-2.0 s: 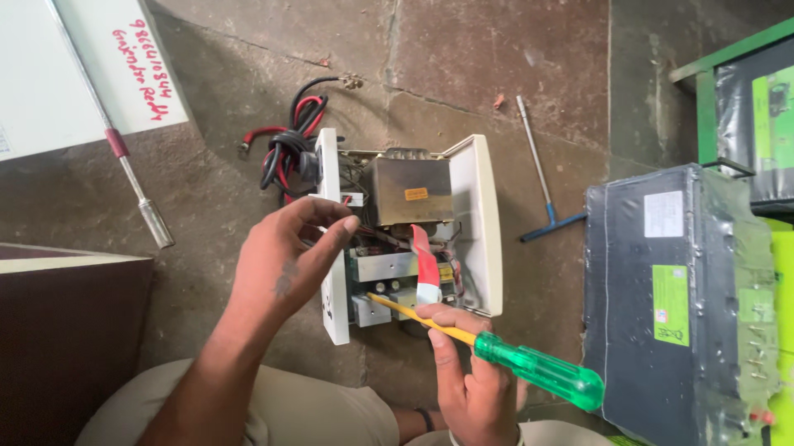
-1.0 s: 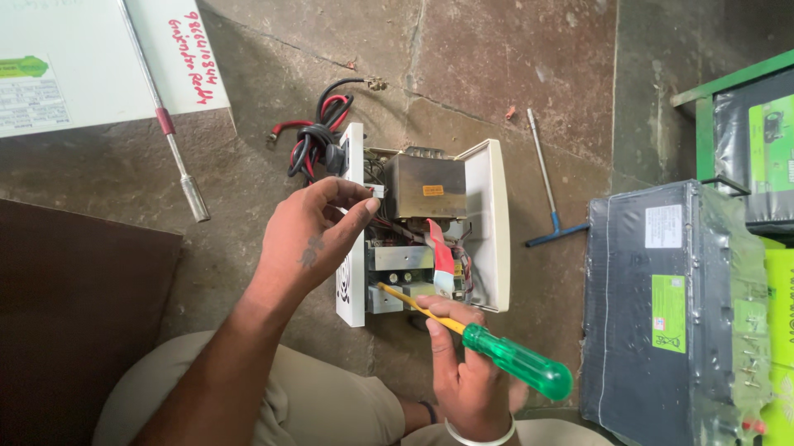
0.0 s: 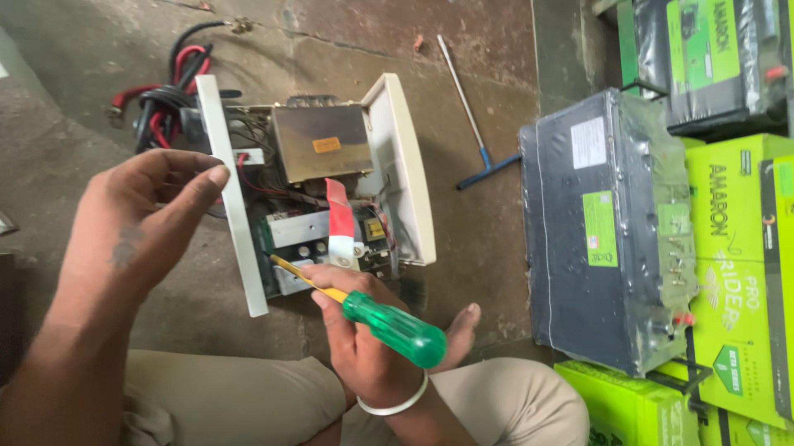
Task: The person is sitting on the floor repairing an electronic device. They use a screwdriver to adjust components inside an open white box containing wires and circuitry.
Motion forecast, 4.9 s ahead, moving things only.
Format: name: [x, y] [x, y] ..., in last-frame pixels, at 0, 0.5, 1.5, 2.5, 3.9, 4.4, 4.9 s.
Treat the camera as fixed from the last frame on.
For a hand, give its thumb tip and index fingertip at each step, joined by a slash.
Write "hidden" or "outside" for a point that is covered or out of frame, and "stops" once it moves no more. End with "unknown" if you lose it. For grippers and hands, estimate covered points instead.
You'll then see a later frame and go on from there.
green-handled screwdriver with yellow shaft: [356, 306] [356, 302] [525, 232] [446, 270] stops
left hand: [217, 177]/[212, 172] [220, 178]/[212, 174] [166, 148]/[186, 178] [158, 119]/[186, 118] [133, 142]/[165, 140] [156, 132]/[163, 142] [157, 136]/[176, 131]
right hand: [320, 291]/[318, 276] [327, 298]/[331, 282] [520, 230]/[521, 228] [395, 187]/[395, 180] [410, 183]/[410, 163] [398, 193]/[401, 182] [403, 185]/[405, 181]

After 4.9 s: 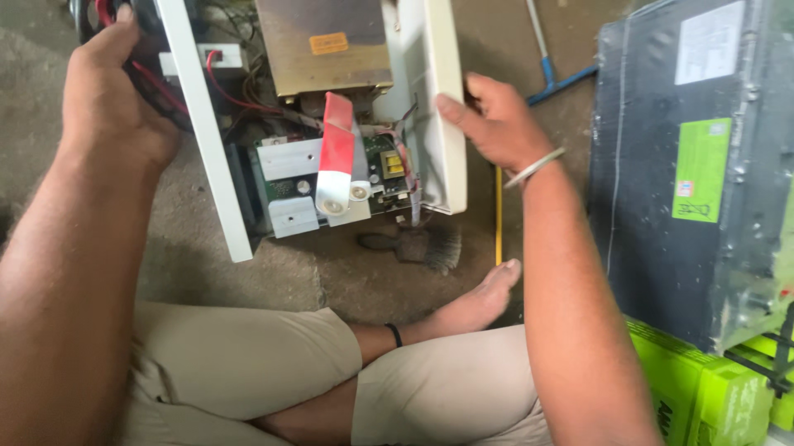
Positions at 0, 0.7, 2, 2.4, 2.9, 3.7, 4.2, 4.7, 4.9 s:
green-handled screwdriver with yellow shaft: [499, 198] [791, 90] [321, 271] [349, 263] [324, 263] [330, 271] [339, 267] [329, 287] [321, 284]
left hand: [119, 12]/[147, 7] [135, 10]/outside outside outside outside outside outside outside outside
right hand: [448, 102]/[453, 98] [710, 126]/[703, 103] [293, 266]/[296, 240] [311, 261]/[310, 241] [289, 257]/[292, 239] [300, 263]/[295, 242] [295, 262]/[314, 233] [282, 276]/[289, 257] [278, 275]/[283, 257]

